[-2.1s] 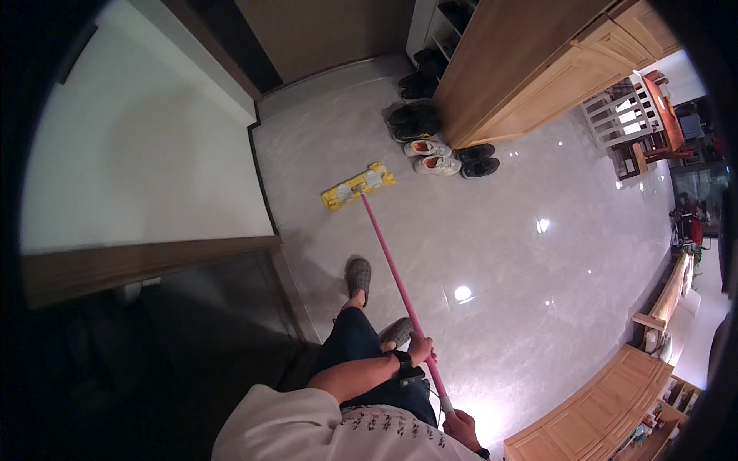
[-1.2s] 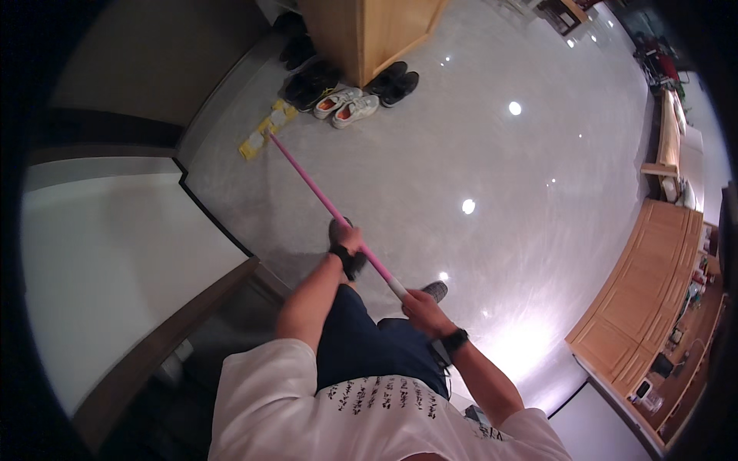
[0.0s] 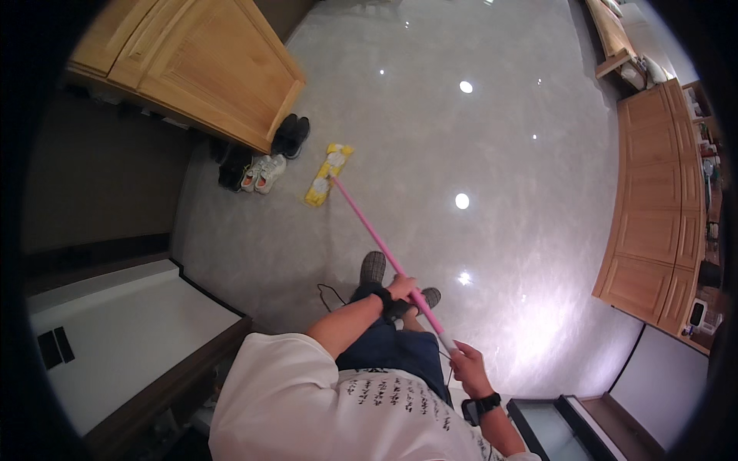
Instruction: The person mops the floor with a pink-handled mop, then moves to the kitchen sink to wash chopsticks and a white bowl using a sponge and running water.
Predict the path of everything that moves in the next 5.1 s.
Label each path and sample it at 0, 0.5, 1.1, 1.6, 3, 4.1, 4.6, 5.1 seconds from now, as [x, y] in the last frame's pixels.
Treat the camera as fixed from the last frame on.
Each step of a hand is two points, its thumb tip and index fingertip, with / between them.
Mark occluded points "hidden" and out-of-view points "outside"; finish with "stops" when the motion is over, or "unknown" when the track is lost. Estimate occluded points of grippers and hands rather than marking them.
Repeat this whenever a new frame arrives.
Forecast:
pink-handled mop with yellow head: [375, 235] [365, 155] [443, 249] [500, 301] [509, 358] [457, 354] [540, 371] [482, 365]
left hand: [416, 284]/[415, 286] [397, 194]/[401, 199] [476, 299]/[471, 302] [531, 348]/[528, 354] [514, 364]/[513, 366] [466, 347]/[467, 347] [573, 374]/[574, 376] [519, 358]/[515, 359]
right hand: [452, 351]/[448, 344] [438, 241]/[432, 240] [514, 365]/[508, 362] [556, 417]/[561, 405] [561, 411]/[561, 402] [525, 390]/[524, 382] [608, 406]/[607, 399] [562, 392]/[562, 386]

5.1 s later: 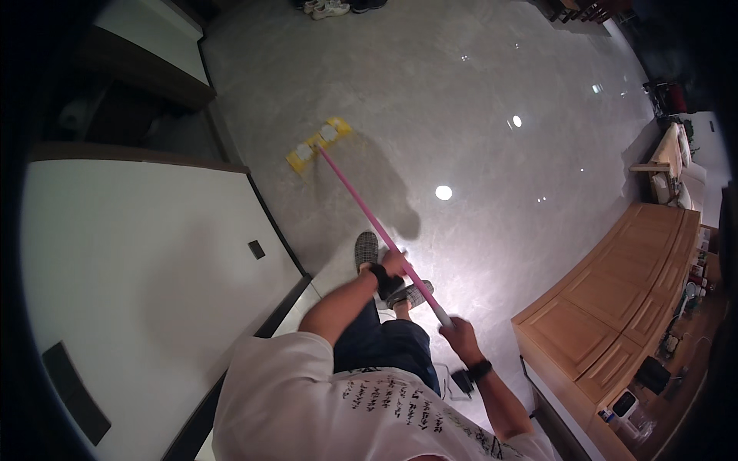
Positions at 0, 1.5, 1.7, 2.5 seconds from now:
pink-handled mop with yellow head: [367, 212] [441, 309] [388, 256] [413, 358]
left hand: [410, 259]/[404, 261] [457, 359]/[455, 352] [403, 277]/[399, 279] [437, 370]/[437, 371]
right hand: [441, 328]/[445, 324] [480, 419]/[483, 403] [432, 363]/[432, 348] [466, 436]/[466, 423]

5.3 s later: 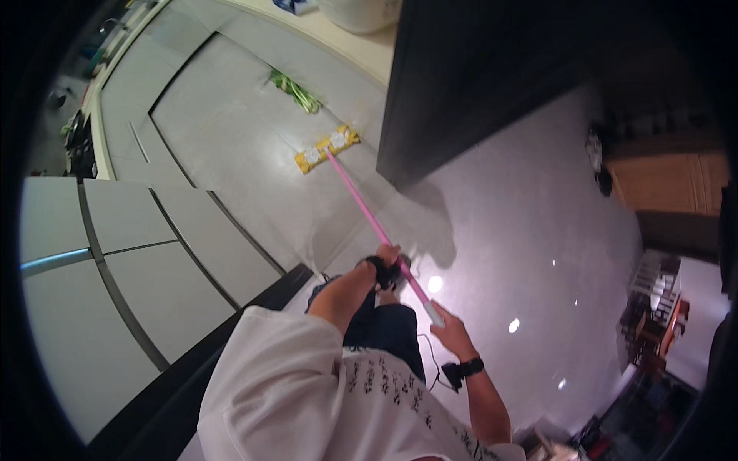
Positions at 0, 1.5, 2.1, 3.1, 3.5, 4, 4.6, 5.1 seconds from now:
pink-handled mop with yellow head: [369, 216] [270, 151] [196, 122] [163, 110] [151, 102] [148, 86] [153, 68] [187, 55]
left hand: [399, 251]/[398, 260] [331, 169]/[338, 179] [233, 123]/[237, 128] [193, 113]/[196, 116] [177, 101]/[178, 103] [172, 83]/[173, 84] [176, 62]/[177, 62] [211, 61]/[212, 64]
right hand: [434, 331]/[435, 306] [350, 183]/[356, 174] [216, 118]/[225, 119] [165, 102]/[172, 102] [155, 92]/[163, 91] [157, 65]/[163, 65] [164, 42]/[167, 42] [172, 50]/[183, 47]

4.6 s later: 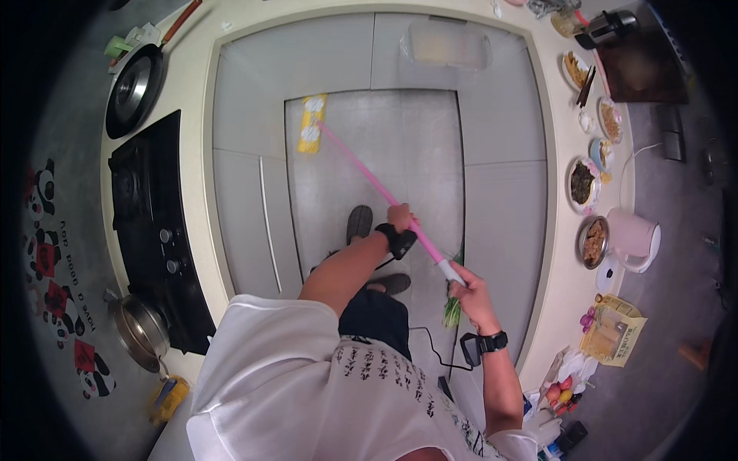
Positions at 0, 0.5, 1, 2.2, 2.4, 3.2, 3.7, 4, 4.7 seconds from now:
pink-handled mop with yellow head: [371, 179] [432, 235] [436, 275] [428, 329] [425, 325] [363, 362] [363, 356] [368, 333] [366, 288]
left hand: [409, 208]/[410, 213] [444, 287]/[442, 292] [436, 324]/[432, 328] [402, 348]/[393, 346] [393, 333]/[386, 331] [310, 346]/[305, 340] [381, 330]/[386, 328] [460, 261]/[459, 260] [451, 286]/[445, 280]
right hand: [452, 286]/[451, 265] [448, 374]/[455, 355] [428, 408]/[437, 392] [377, 428]/[386, 419] [365, 426]/[375, 417] [258, 413]/[263, 405] [242, 391]/[244, 381] [223, 341]/[223, 331] [253, 192]/[256, 187]

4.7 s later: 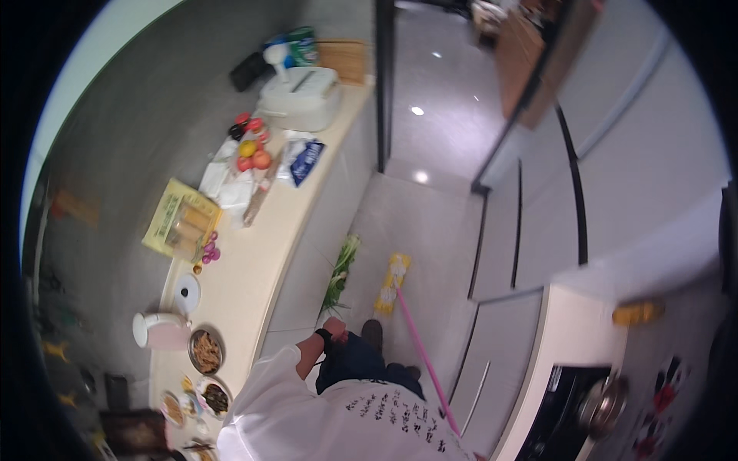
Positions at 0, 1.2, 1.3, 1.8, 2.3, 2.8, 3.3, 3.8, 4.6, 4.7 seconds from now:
pink-handled mop with yellow head: [417, 342] [405, 374] [401, 373] [410, 364] [445, 314] [463, 298] [458, 278] [455, 277] [432, 206] [433, 204]
crumpled clear plastic wrapper: [604, 310] [604, 310] [604, 310] [604, 310] [604, 310] [604, 310] [604, 310] [579, 313] [544, 353] [543, 353]
left hand: [344, 325]/[347, 332] [321, 334]/[317, 329] [322, 327]/[316, 325] [332, 312]/[332, 318] [340, 304]/[337, 307] [470, 338]/[475, 332] [482, 308]/[482, 304] [479, 306]/[478, 302] [464, 178]/[460, 182] [463, 171]/[459, 174]
right hand: [461, 457]/[458, 456] outside outside outside [461, 394]/[465, 397] [506, 364]/[498, 361] [595, 320]/[607, 315] [568, 332]/[573, 321] [539, 368]/[538, 367] [536, 369]/[535, 369]

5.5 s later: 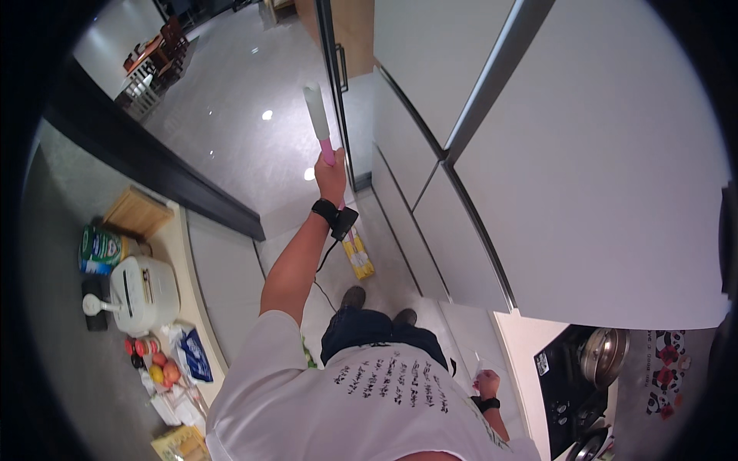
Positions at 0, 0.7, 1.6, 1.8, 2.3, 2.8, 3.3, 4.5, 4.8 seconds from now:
pink-handled mop with yellow head: [340, 202] [357, 151] [358, 136] [358, 136] [358, 136] [358, 136] [358, 136] hidden hidden
crumpled clear plastic wrapper: [479, 369] hidden [421, 402] [415, 410] [406, 438] [386, 450] [437, 457] outside outside
left hand: [342, 151]/[340, 159] [358, 107]/[350, 107] [331, 239]/[323, 239] [307, 279]/[302, 278] [342, 274]/[334, 274] [405, 311]/[401, 308] [458, 433]/[465, 430] outside outside
right hand: [480, 376]/[479, 374] [418, 416]/[420, 416] [425, 404]/[425, 403] [420, 410]/[419, 409] [405, 440]/[405, 438] [384, 448]/[384, 449] [428, 454]/[430, 454] outside outside

